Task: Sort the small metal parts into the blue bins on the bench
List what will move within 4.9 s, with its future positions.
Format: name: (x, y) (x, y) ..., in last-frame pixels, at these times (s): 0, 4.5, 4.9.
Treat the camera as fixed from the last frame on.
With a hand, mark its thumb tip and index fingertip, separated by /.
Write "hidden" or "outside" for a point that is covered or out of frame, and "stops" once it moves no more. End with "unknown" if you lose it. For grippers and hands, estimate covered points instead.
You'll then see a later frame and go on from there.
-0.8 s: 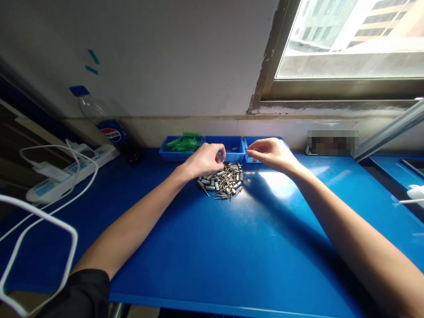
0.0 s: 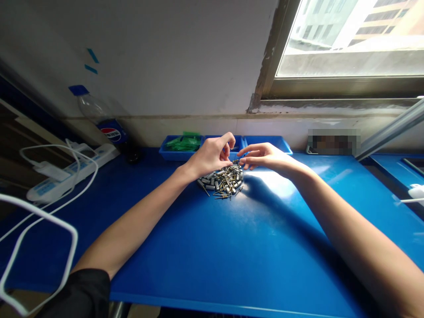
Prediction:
left hand: (233, 165)/(231, 151) (211, 174)/(218, 174) (197, 188)/(205, 183)

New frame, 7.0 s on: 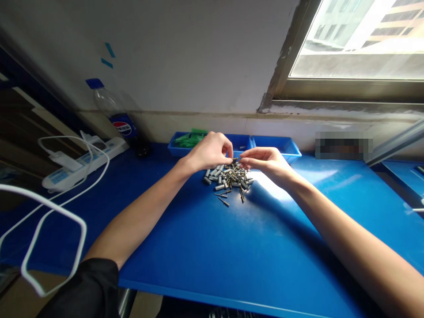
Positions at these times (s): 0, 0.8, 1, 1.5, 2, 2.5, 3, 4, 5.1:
left hand: (231, 161)/(231, 161) (219, 195)/(221, 194) (219, 193)/(222, 193) (234, 167)/(233, 165) (244, 164)/(239, 159) (211, 188)/(221, 180) (212, 184)/(225, 182) (241, 175)/(241, 174) (249, 170)/(248, 166)
right hand: (243, 162)/(241, 159) (261, 148)/(261, 139) (256, 152)/(256, 145) (250, 170)/(246, 163) (250, 161)/(249, 160) (263, 147)/(263, 144) (257, 150)/(259, 150) (258, 148)/(261, 146) (256, 156)/(256, 150)

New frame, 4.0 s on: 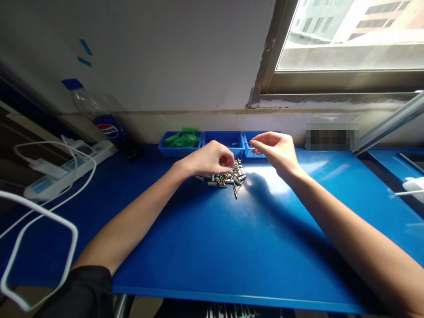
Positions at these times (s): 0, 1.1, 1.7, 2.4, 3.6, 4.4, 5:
thin metal pin: hidden (244, 160) (248, 147) hidden hidden hidden hidden
thin metal pin: (235, 193) (235, 193) (235, 193) (239, 193) (242, 155) hidden hidden
left hand: (233, 172)/(232, 171) (240, 167)/(239, 162) (233, 168)/(230, 162) (235, 192)/(238, 193) (238, 162)/(238, 159) (243, 182)/(240, 183) (239, 157)/(238, 152)
right hand: (248, 144)/(251, 142) (246, 152)/(246, 147) (248, 144)/(248, 145) (245, 146)/(246, 147) (245, 151)/(246, 151) (254, 142)/(254, 140) (245, 148)/(245, 150)

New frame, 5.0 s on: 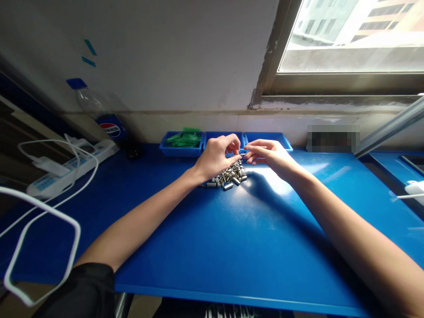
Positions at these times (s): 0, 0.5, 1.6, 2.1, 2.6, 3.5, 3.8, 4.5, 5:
thin metal pin: (242, 155) (251, 148) hidden hidden hidden hidden hidden hidden hidden
left hand: (240, 157)/(239, 153) (237, 167)/(235, 164) (216, 171)/(225, 172) (245, 148)/(235, 153) (220, 172)/(226, 172) (229, 157)/(235, 155) (231, 169)/(240, 169) (231, 168)/(236, 170) (231, 169)/(236, 170)
right hand: (246, 149)/(246, 150) (250, 149)/(252, 149) (253, 145)/(253, 143) (243, 152)/(239, 146) (258, 141)/(257, 136) (247, 155)/(245, 153) (248, 163)/(249, 161) (245, 178)/(243, 173) (244, 180)/(243, 178)

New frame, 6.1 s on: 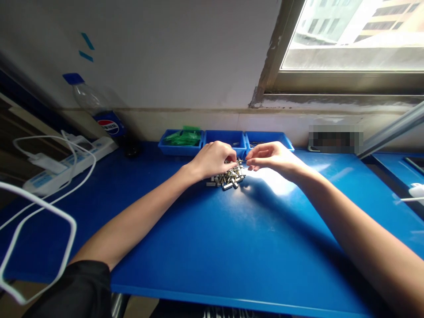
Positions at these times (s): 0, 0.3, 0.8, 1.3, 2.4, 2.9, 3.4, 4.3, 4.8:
thin metal pin: hidden hidden hidden hidden (241, 162) (241, 159) (253, 145) hidden hidden
left hand: (234, 164)/(234, 165) (234, 173)/(234, 172) (234, 170)/(233, 172) (230, 163)/(234, 163) (231, 161)/(231, 162) (233, 159)/(233, 163) (229, 161)/(236, 163) (227, 158)/(234, 161) (227, 158)/(232, 160)
right hand: (247, 163)/(248, 162) (257, 153)/(258, 153) (256, 166)/(253, 167) unknown

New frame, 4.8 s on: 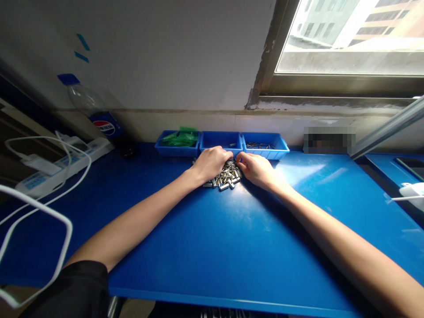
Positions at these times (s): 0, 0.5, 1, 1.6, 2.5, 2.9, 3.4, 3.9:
thin metal pin: hidden hidden (232, 160) (237, 150) hidden hidden hidden hidden
left hand: (223, 159)/(229, 161) (221, 157)/(223, 160) (223, 159)/(225, 160) (229, 160)/(228, 160) (223, 168)/(226, 168) (228, 164)/(229, 160) (224, 179)/(225, 178) (224, 168)/(230, 166)
right hand: (238, 164)/(237, 164) (238, 165)/(234, 161) (237, 160)/(235, 162) (246, 149)/(246, 148) (240, 174)/(238, 169) (241, 163)/(240, 161) (263, 137)/(263, 135) (243, 154)/(244, 155)

